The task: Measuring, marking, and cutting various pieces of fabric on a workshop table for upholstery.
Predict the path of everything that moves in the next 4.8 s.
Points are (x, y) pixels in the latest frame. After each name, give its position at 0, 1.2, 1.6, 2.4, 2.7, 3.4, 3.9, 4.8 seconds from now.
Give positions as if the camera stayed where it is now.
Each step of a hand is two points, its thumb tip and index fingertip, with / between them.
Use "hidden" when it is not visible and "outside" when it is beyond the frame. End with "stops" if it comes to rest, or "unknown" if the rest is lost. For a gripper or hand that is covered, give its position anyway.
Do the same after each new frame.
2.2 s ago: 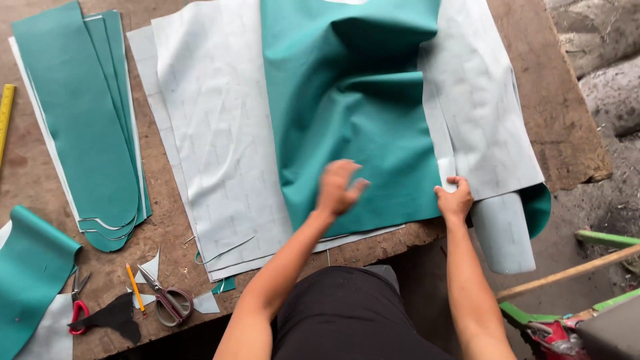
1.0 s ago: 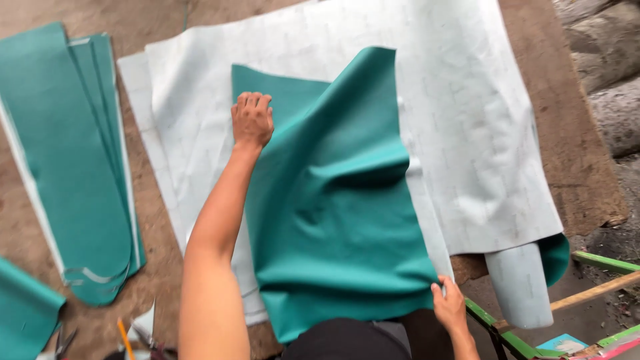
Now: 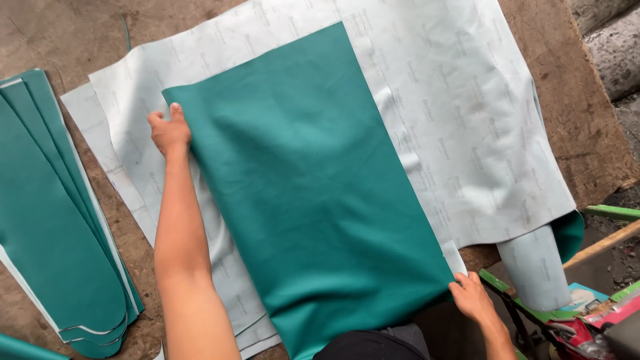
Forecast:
large teal vinyl sheet: (312, 185) (319, 186) (320, 172) (315, 167) (315, 173) (315, 188) (310, 190) (316, 194)
left hand: (174, 105)/(164, 117) (214, 157)/(209, 167) (231, 162)/(218, 173) (255, 248)/(247, 252) (274, 283)/(263, 278) (246, 300)/(245, 299) (242, 306)/(243, 307) (242, 304)/(242, 304)
right hand: (456, 285)/(458, 288) (411, 154)/(420, 163) (408, 170)/(425, 162) (424, 249)/(440, 244) (430, 243)/(439, 241) (441, 270)/(434, 279) (408, 218)/(420, 216) (405, 200)/(414, 204)

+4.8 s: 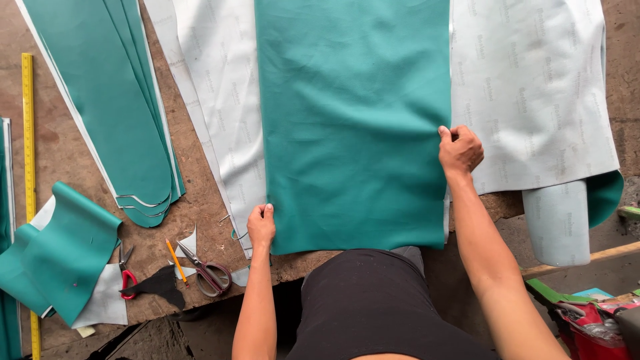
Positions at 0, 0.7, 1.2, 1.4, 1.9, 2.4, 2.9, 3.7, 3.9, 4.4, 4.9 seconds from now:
large teal vinyl sheet: (355, 110) (357, 100) (358, 102) (359, 96) (357, 85) (353, 87) (336, 123) (340, 141) (340, 142) (339, 114) (335, 96)
left hand: (269, 204)/(269, 206) (271, 185)/(269, 191) (263, 68)/(260, 71) (266, 49)/(262, 52) (271, 92)/(257, 93) (263, 175)/(258, 179) (259, 209)/(254, 206) (265, 222)/(259, 225) (263, 222)/(251, 221) (418, 177)/(431, 168) (433, 157)/(431, 152)
right hand: (441, 127)/(449, 134) (442, 84)/(457, 91) (446, 61)/(453, 66) (452, 53)/(453, 61) (435, 73)/(450, 66) (428, 171)/(440, 171) (421, 202)/(432, 200) (427, 219)/(428, 223) (431, 227)/(439, 224) (428, 224)/(431, 222) (428, 226)/(424, 232)

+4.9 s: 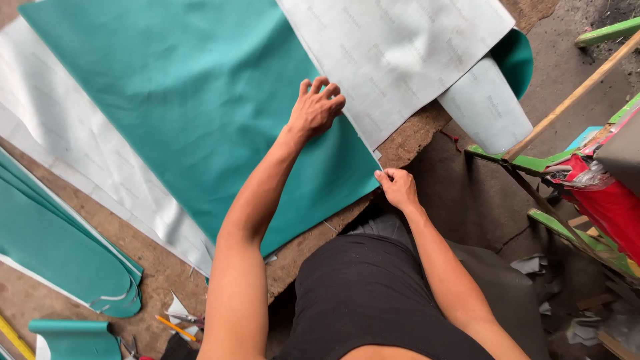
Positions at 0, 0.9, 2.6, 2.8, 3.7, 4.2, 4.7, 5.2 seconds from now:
large teal vinyl sheet: (215, 105) (285, 131) outside (187, 8) (254, 69) (252, 51) (250, 60) (233, 70)
teal vinyl panel with rounded end: (50, 245) (50, 245) (50, 245) (50, 245) (50, 245) (69, 230) (27, 219) outside
left hand: (342, 111)/(336, 107) (191, 232)/(196, 237) outside (63, 272)/(44, 262) (197, 265)/(196, 263) (94, 292)/(106, 297) (69, 287)/(60, 299) outside
right hand: (378, 175)/(379, 181) (385, 161)/(387, 179) outside (350, 14)/(348, 29) (369, 159)/(374, 158) (373, 165)/(377, 167) (380, 160)/(386, 158) (365, 159)/(371, 155)

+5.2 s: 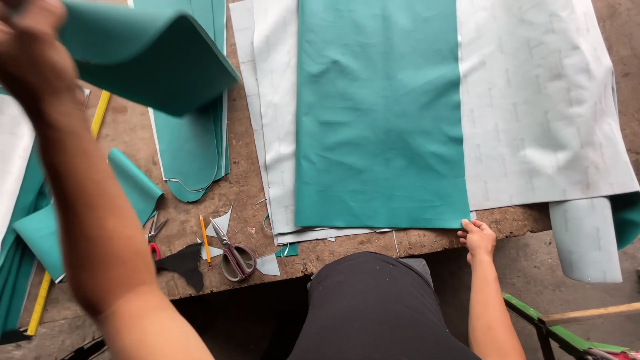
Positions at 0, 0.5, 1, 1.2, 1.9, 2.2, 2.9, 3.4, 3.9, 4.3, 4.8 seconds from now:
large teal vinyl sheet: (380, 105) (380, 110) (375, 113) (383, 123) (403, 108) (403, 108) (403, 108) (403, 108) (403, 108) (403, 108) (392, 108)
teal vinyl panel with rounded end: (155, 55) (243, 39) (349, 20) (398, 12) (360, 99) (330, 87) (324, 67) (316, 47) outside (349, 29) (356, 103)
right hand: (463, 220)/(468, 221) (460, 224)/(461, 223) (461, 224)/(461, 222) (461, 222)/(462, 221) (447, 195)/(464, 186) (371, 153)/(385, 147) (363, 127)/(370, 125) (362, 114)/(370, 99) (383, 119)/(402, 106) (447, 178)/(472, 182) (452, 178)/(461, 175)

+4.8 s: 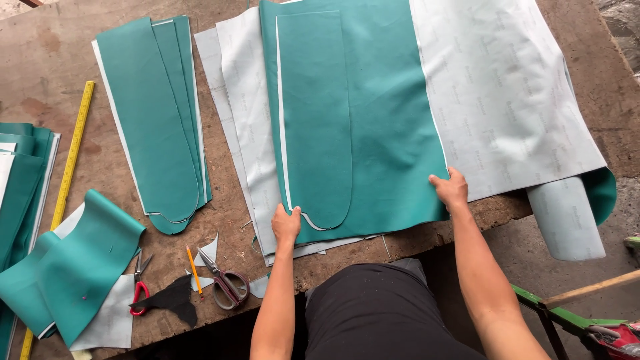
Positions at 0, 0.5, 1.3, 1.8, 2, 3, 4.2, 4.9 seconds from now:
large teal vinyl sheet: (368, 115) (342, 114) (312, 113) (313, 121) stops
teal vinyl panel with rounded end: (315, 120) (310, 121) (301, 211) hidden hidden hidden hidden hidden
left hand: (299, 208)/(289, 210) (298, 207)/(289, 208) (285, 211)/(280, 211) (282, 209)/(279, 211) (285, 210)/(278, 211) (289, 216)/(277, 211) (297, 229)/(292, 222) (308, 221)/(299, 219)
right hand: (434, 175)/(441, 171) (334, 140)/(330, 129) (288, 188)/(285, 175) (288, 221)/(282, 199) (298, 240)/(292, 219) (347, 212)/(362, 199) (337, 205)/(342, 205) (345, 198)/(343, 203)

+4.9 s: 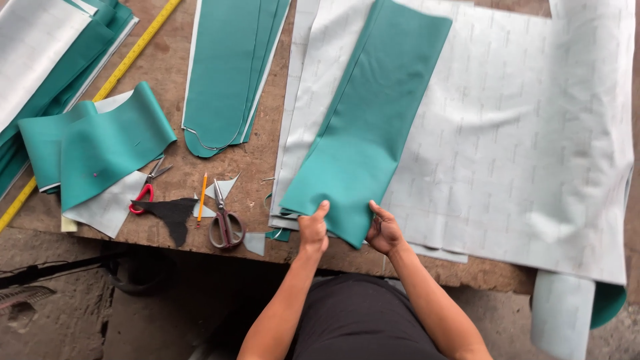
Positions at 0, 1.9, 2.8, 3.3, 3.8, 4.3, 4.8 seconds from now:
large teal vinyl sheet: (372, 120) (344, 185) (460, 197) outside outside outside outside
left hand: (326, 205)/(318, 199) (282, 299)/(288, 316) (263, 183)/(258, 182) (491, 132)/(469, 138) outside outside outside
right hand: (371, 200)/(366, 204) (370, 86)/(382, 81) (620, 236)/(629, 253) outside outside outside outside

